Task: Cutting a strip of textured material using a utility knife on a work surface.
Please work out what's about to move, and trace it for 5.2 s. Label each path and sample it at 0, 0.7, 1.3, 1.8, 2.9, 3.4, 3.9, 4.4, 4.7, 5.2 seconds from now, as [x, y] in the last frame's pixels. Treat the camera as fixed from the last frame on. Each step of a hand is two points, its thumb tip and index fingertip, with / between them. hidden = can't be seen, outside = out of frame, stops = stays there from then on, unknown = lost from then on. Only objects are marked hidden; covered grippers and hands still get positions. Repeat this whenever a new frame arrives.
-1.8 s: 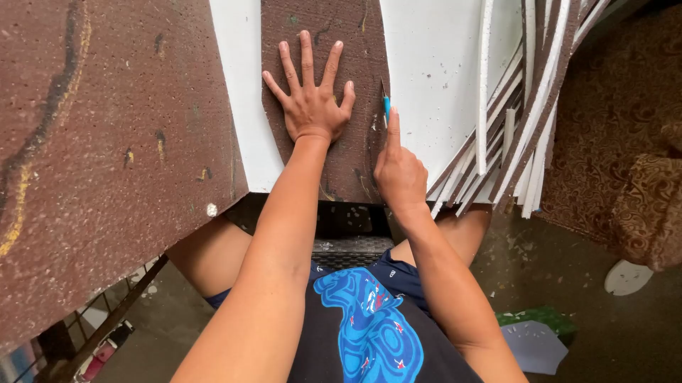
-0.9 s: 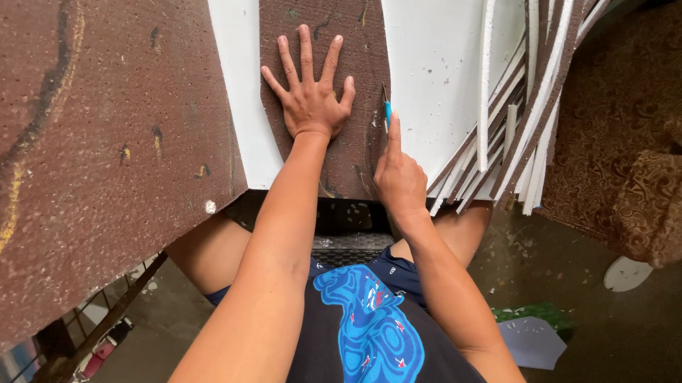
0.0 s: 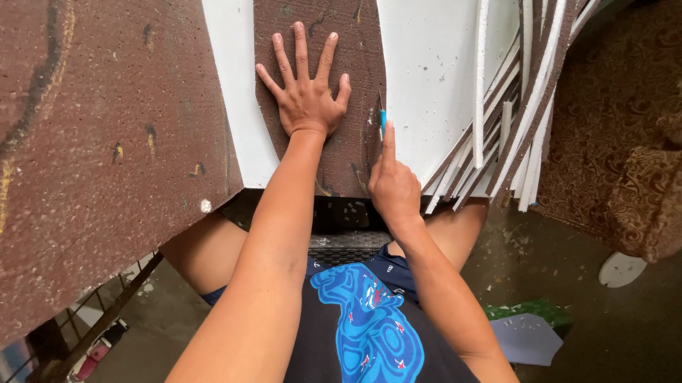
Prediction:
blue utility knife: [383, 120] [394, 133] [386, 113] [385, 116] [382, 132] [382, 140] [382, 146] [382, 154] [382, 158] [382, 164]
right hand: [383, 163]/[391, 124] [393, 170]/[403, 133] [388, 144]/[396, 111] [385, 154]/[393, 118] [381, 170]/[392, 136] [381, 178]/[391, 144] [381, 183]/[391, 149] [381, 192]/[391, 158] [380, 196]/[390, 163] [380, 201]/[390, 168]

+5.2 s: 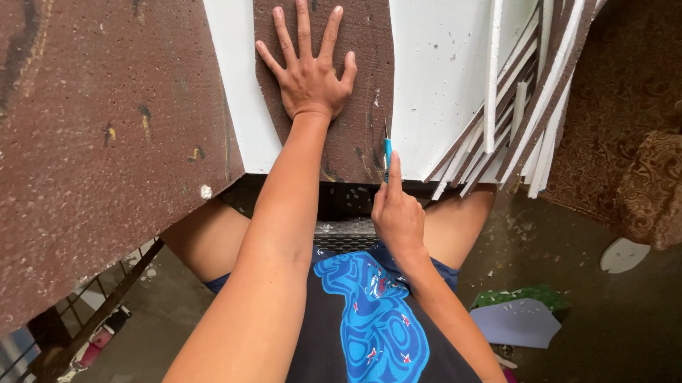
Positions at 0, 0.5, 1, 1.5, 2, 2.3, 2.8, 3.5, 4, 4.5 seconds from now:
blue utility knife: [388, 150] [388, 157] [387, 164] [386, 177] [385, 187] [384, 196] [385, 239] [399, 105] [405, 130] outside
left hand: [350, 53]/[337, 6] [351, 52]/[338, 7] [352, 50]/[338, 7] [351, 51]/[337, 8] [351, 51]/[337, 9] [349, 50]/[335, 16] [349, 50]/[332, 14] [336, 65]/[314, 17] [311, 85]/[285, 49] [317, 25]/outside
right hand: [385, 189]/[396, 155] [385, 196]/[398, 162] [385, 202]/[397, 168] [384, 215]/[396, 181] [382, 222]/[395, 189] [381, 233]/[394, 199] [393, 270]/[392, 233] [395, 127]/[393, 127] [401, 153]/[396, 146] [400, 42]/outside

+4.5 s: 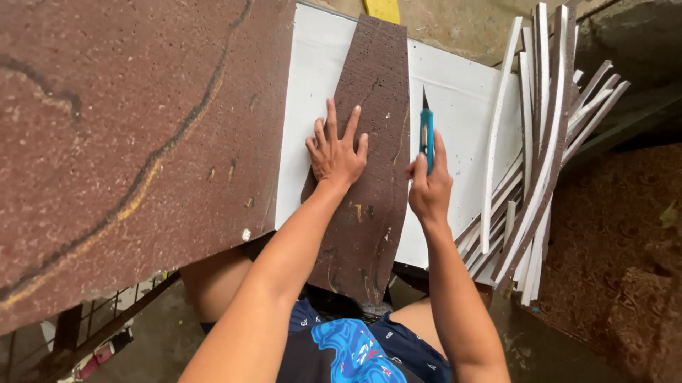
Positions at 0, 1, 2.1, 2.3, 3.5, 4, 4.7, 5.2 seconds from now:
blue utility knife: [426, 131] [407, 60] [406, 58] [405, 51] [405, 79] [405, 93] [409, 52] [405, 52]
right hand: [423, 158]/[434, 132] [405, 89]/[417, 63] [404, 90]/[415, 62] [401, 84]/[413, 55] [407, 110]/[414, 84] [409, 126]/[415, 100] [408, 82]/[420, 54] [404, 82]/[416, 55]

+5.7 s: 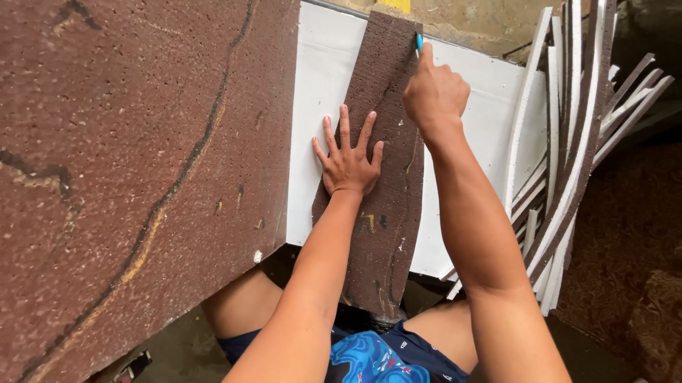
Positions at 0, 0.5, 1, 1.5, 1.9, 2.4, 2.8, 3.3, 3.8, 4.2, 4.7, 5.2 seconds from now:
blue utility knife: [419, 43] [420, 69] [421, 98] [423, 109] [422, 124] [423, 137] [422, 148] [423, 162] [423, 174] [423, 185] [422, 195] [420, 191]
right hand: [425, 75]/[427, 52] [425, 102]/[429, 75] [425, 130]/[429, 104] [427, 141]/[429, 115] [426, 156]/[430, 130] [426, 169]/[430, 141] [422, 181]/[431, 153] [424, 194]/[432, 164] [423, 206]/[432, 176] [421, 218]/[431, 189] [421, 223]/[429, 194] [420, 226]/[425, 196]

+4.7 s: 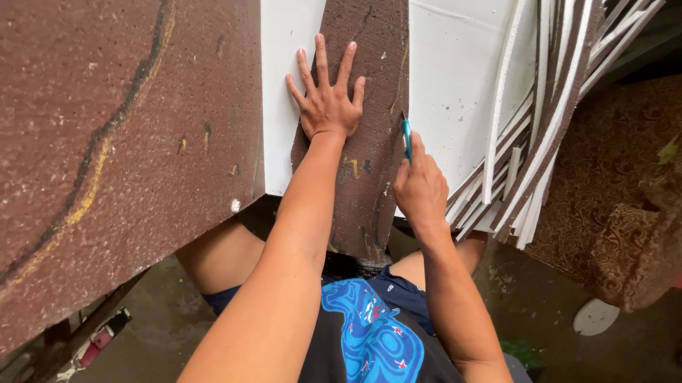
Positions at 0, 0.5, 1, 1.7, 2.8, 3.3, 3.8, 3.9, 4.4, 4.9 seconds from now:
blue utility knife: [407, 134] [405, 131] [403, 151] [402, 180] [413, 127] [412, 126] [409, 138] [409, 146] [400, 182] [393, 219]
tapered brown textured foam panel: [354, 106] [352, 105] [351, 105] [351, 106] [355, 59] [355, 65] [356, 69] [356, 70] [355, 73] [355, 80]
left hand: [362, 78]/[351, 44] [362, 77]/[351, 43] [361, 77]/[350, 43] [362, 76]/[350, 43] [372, 51]/[365, 14] [384, 136]/[385, 100] stops
right hand: [407, 163]/[415, 133] [406, 168]/[410, 136] [403, 189]/[409, 156] [403, 216]/[408, 183] [413, 159]/[421, 127] [413, 154]/[420, 124] [409, 166]/[417, 136] [407, 175]/[415, 144] [400, 211]/[408, 181] [394, 249]/[402, 216]

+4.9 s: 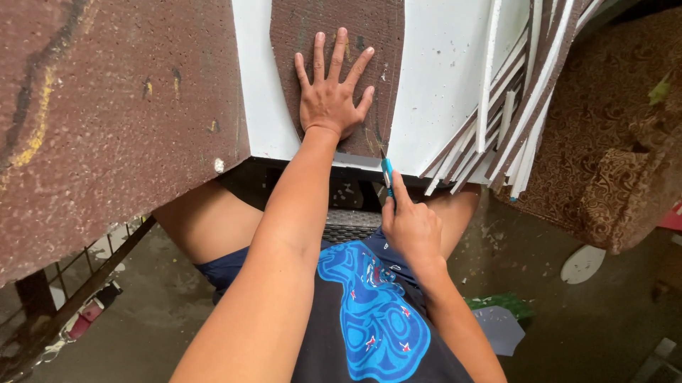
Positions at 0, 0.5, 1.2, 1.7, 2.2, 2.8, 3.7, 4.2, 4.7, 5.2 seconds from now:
blue utility knife: [387, 173] [421, 189] outside [432, 34] outside outside [410, 10] [437, 107] [412, 84] [650, 53]
tapered brown textured foam panel: [338, 21] [335, 17] outside [340, 21] [348, 50] [347, 49] stops
thin brown and white foam strip: hidden [416, 12] [416, 12] [416, 12] [416, 12] [416, 12] [416, 12] [416, 12] [417, 29] [666, 14]
left hand: [372, 87]/[372, 46] [370, 86]/[371, 44] [370, 85]/[371, 44] [329, 79]/[309, 36] [350, 58]/[342, 12] stops
right hand: [390, 203]/[396, 169] [420, 209]/[432, 173] [411, 14]/[406, 6] [428, 63]/[424, 53] [431, 5]/outside outside [409, 47]/[413, 16] [426, 130]/[437, 108] [396, 107]/[403, 112] [606, 75]/[612, 85]

